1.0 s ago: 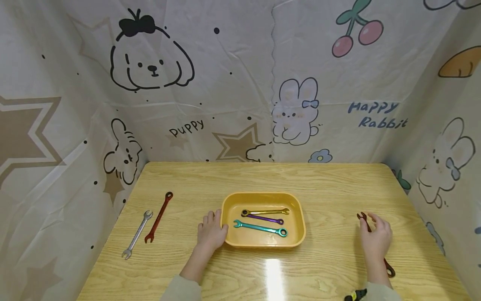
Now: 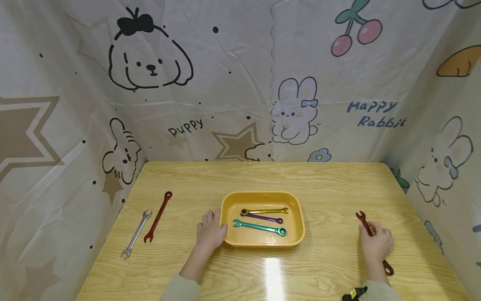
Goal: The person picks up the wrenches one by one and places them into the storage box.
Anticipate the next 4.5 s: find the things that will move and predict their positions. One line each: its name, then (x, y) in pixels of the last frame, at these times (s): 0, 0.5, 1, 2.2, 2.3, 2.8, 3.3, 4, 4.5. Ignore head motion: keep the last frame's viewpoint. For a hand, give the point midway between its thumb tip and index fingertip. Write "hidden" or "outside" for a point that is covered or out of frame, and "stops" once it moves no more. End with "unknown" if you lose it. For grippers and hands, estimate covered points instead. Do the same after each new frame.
large red ratchet wrench: (375, 242) (375, 241) (374, 242) (375, 241) (375, 241) (372, 239) (365, 232) (355, 226) (346, 220)
right hand: (361, 222) (362, 222) (363, 222) (364, 221) (364, 220) (361, 218) (355, 213) (343, 208) (332, 203)

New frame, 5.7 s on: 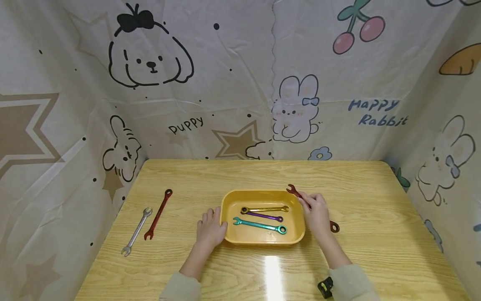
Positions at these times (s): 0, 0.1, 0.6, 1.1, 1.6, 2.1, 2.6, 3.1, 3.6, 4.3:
large red ratchet wrench: (313, 208) (310, 207) (296, 209) (285, 210) (274, 212) (269, 216) (268, 215) (268, 217) (267, 219) (267, 221)
right hand: (296, 195) (294, 195) (279, 197) (267, 200) (257, 205) (252, 212) (251, 212) (251, 215) stops

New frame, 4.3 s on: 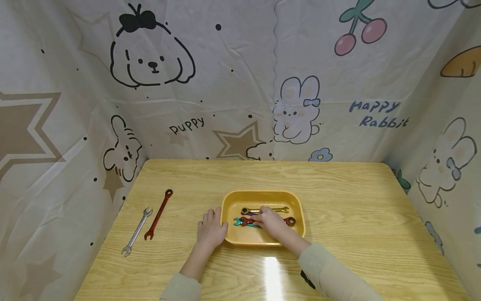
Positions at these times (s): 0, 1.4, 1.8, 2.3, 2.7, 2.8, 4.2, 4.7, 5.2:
left hand: (224, 212) (224, 212) (224, 212) (224, 212) (224, 212) (224, 212) (224, 213) (221, 210) (196, 201)
right hand: (250, 219) (255, 212) (269, 202) (289, 202) (296, 206) (297, 207) stops

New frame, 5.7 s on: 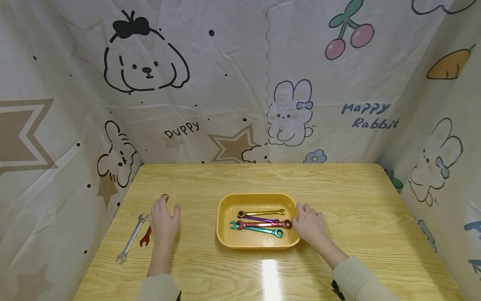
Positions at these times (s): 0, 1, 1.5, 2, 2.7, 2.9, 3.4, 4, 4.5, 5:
left hand: (174, 199) (163, 204) (163, 207) stops

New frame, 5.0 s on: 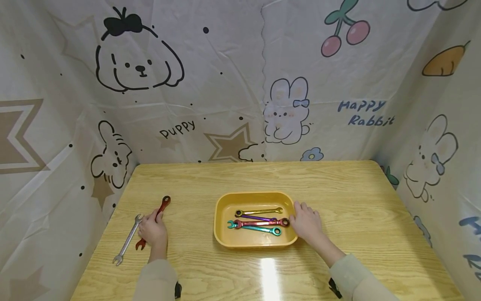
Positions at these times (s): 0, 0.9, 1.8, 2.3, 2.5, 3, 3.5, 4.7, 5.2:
red ratchet wrench: (153, 222) (164, 215) (183, 203) (197, 202) (205, 202) (218, 206) (230, 210) (246, 219) (248, 220)
left hand: (162, 209) (173, 202) (194, 193) (209, 193) (216, 194) (230, 198) (241, 204) (258, 213) (260, 215)

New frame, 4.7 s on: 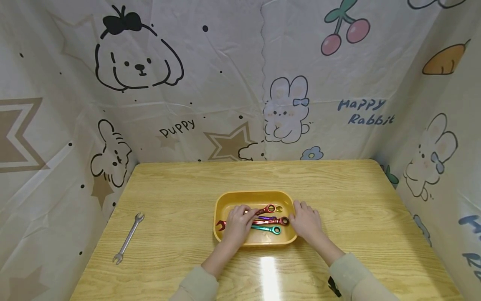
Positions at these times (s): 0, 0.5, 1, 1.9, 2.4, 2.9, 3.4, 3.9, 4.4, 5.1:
red ratchet wrench: (246, 217) (248, 219) (249, 219) (248, 222) (248, 224) (248, 224) (248, 225) (250, 228) stops
left hand: (258, 212) (259, 214) (260, 215) (260, 218) (259, 219) (260, 220) (259, 219) (259, 221) (259, 219) (246, 204)

